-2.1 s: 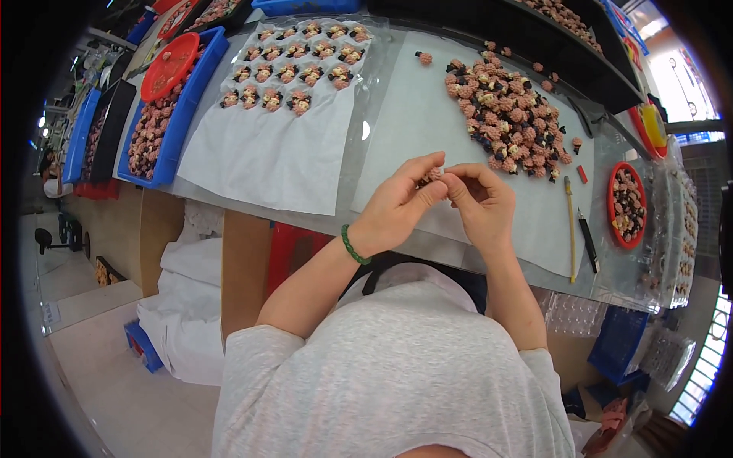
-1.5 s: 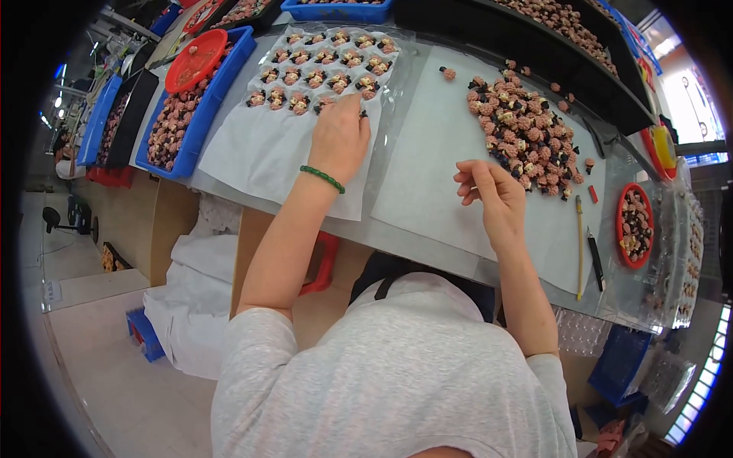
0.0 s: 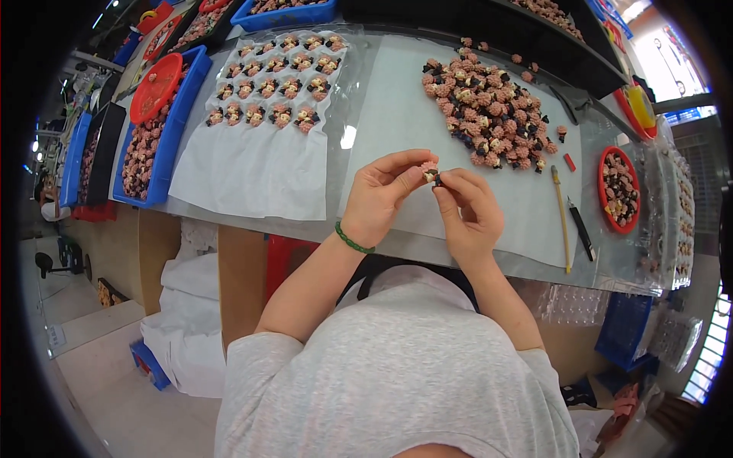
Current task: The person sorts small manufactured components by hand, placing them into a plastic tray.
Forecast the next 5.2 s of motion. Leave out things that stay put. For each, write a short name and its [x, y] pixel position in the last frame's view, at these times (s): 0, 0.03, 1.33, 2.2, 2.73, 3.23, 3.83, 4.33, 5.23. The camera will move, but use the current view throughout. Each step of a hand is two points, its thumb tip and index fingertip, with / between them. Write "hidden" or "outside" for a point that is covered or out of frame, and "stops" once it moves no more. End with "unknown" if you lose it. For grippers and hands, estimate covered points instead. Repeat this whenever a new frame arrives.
small pink-haired figurine: [431, 173] [431, 171] [417, 174] [385, 183] [266, 151] [205, 140] stops
small pink-haired figurine: hidden hidden hidden hidden hidden hidden hidden [431, 177] [386, 175]
left hand: [420, 170]/[430, 156] [419, 168]/[429, 154] [408, 159]/[422, 155] [399, 186]/[397, 150] [216, 142]/[202, 128] [260, 117]/[240, 99] [257, 100]/[246, 85] [426, 169]/[432, 159] [395, 143]/[410, 144]
right hand: [443, 189]/[445, 171] [442, 189]/[444, 173] [433, 189]/[437, 166] [430, 171]/[418, 166] [439, 157]/[424, 155] [433, 160]/[424, 154] [474, 89]/[472, 80] [436, 190]/[442, 167] [436, 143]/[436, 126]

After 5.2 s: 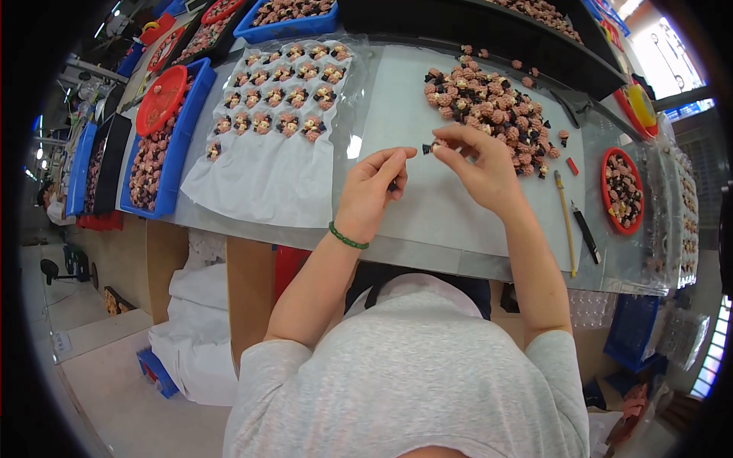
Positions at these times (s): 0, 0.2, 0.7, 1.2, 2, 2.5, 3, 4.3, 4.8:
small pink-haired figurine: [393, 184] [416, 195] [405, 179] [412, 175] hidden hidden [231, 147] stops
small pink-haired figurine: [433, 148] [433, 184] [431, 174] [426, 196] hidden hidden hidden hidden hidden
left hand: [401, 152]/[415, 153] [424, 163]/[440, 168] [422, 172]/[427, 163] [415, 176]/[424, 161] [246, 142]/[229, 131] [254, 128]/[230, 114] [422, 174]/[429, 168] [420, 163]/[425, 166] [423, 180]/[435, 169]
right hand: [441, 152]/[440, 134] [442, 175]/[441, 156] [441, 193]/[444, 174] [435, 191]/[431, 179] [465, 162]/[453, 159] [444, 99]/[438, 85] [425, 193]/[429, 157] [432, 174]/[423, 142] [443, 194]/[443, 179]

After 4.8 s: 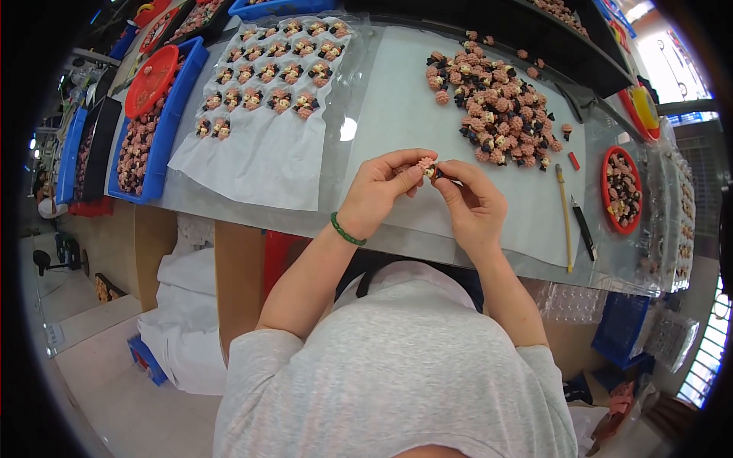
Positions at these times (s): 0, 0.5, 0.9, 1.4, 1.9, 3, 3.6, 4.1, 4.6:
small pink-haired figurine: [428, 168] [415, 179] [254, 124] [248, 127] [242, 129] stops
small pink-haired figurine: hidden hidden hidden [486, 124] [437, 144] [394, 178] [397, 171] [400, 166] hidden
small pink-haired figurine: hidden hidden hidden hidden hidden hidden [435, 162] [434, 173] [416, 180]
left hand: [420, 167]/[433, 156] [421, 184]/[425, 155] [264, 131]/[250, 107] [255, 120]/[246, 105] [346, 130]/[348, 112] [397, 155]/[408, 148] [420, 152]/[430, 155] [419, 169]/[429, 152] [420, 194]/[418, 156]
right hand: [440, 183]/[441, 166] [426, 175]/[424, 165] [458, 157]/[439, 152] [490, 131]/[490, 117] [448, 155]/[445, 134] [466, 136]/[450, 121] [450, 170]/[446, 157] [446, 183]/[454, 160] [427, 174]/[421, 163]

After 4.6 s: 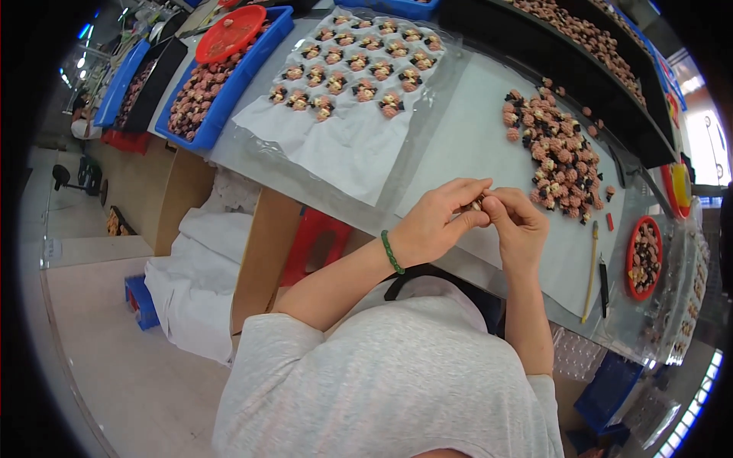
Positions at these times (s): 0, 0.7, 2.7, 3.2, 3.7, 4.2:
small pink-haired figurine: hidden hidden [491, 203] [494, 206] [642, 223] [652, 231]
left hand: [482, 217]/[488, 182] [374, 127]/[348, 97] [487, 190]/[492, 187] [488, 190]/[493, 190] [484, 206]/[491, 190] [489, 203]/[496, 191]
right hand: [492, 201]/[488, 189] [515, 197]/[514, 182] [500, 214]/[500, 200] [502, 216]/[504, 202] [635, 234]/[642, 229] [646, 235]/[655, 227]

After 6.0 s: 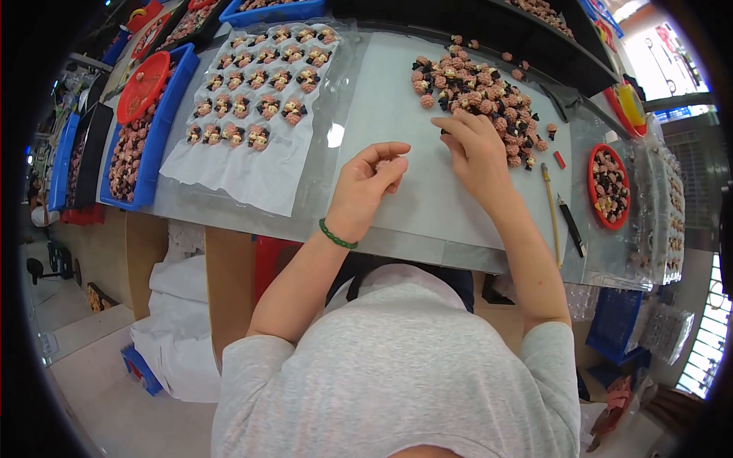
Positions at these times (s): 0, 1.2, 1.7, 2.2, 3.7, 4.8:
small pink-haired figurine: [447, 133] hidden [290, 131] hidden [287, 141] [287, 141]
small pink-haired figurine: hidden [475, 164] [475, 164] [480, 163] [416, 192] hidden
small pink-haired figurine: hidden hidden hidden hidden [437, 172] [413, 182]
left hand: [406, 164]/[410, 151] [407, 177]/[410, 151] [303, 139]/[289, 116] [350, 138]/[332, 109] [424, 162]/[436, 171] [421, 186]/[424, 160]
right hand: [450, 139]/[440, 124] [417, 180]/[416, 169] [450, 162]/[429, 161] [481, 175]/[487, 155] [437, 182]/[448, 161] [423, 185]/[420, 176]

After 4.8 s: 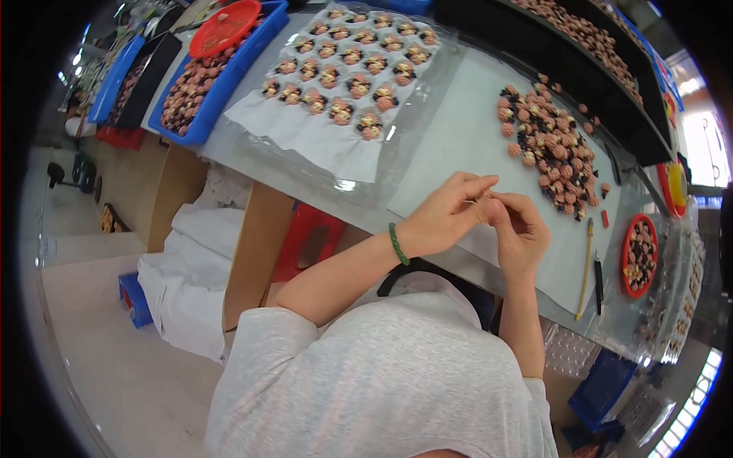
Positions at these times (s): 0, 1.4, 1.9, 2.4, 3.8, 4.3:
small pink-haired figurine: hidden [530, 115] [473, 192] [491, 196] [466, 185] hidden
small pink-haired figurine: hidden hidden hidden hidden [486, 192] [475, 204]
left hand: [489, 208]/[495, 184] [405, 135]/[408, 114] [471, 176]/[477, 173] [486, 182]/[491, 177] [475, 180]/[485, 172] [476, 196]/[481, 177]
right hand: [489, 207]/[488, 198] [527, 120]/[531, 111] [489, 197]/[485, 184] [498, 207]/[500, 192] [490, 209]/[497, 193] [485, 196]/[483, 190]

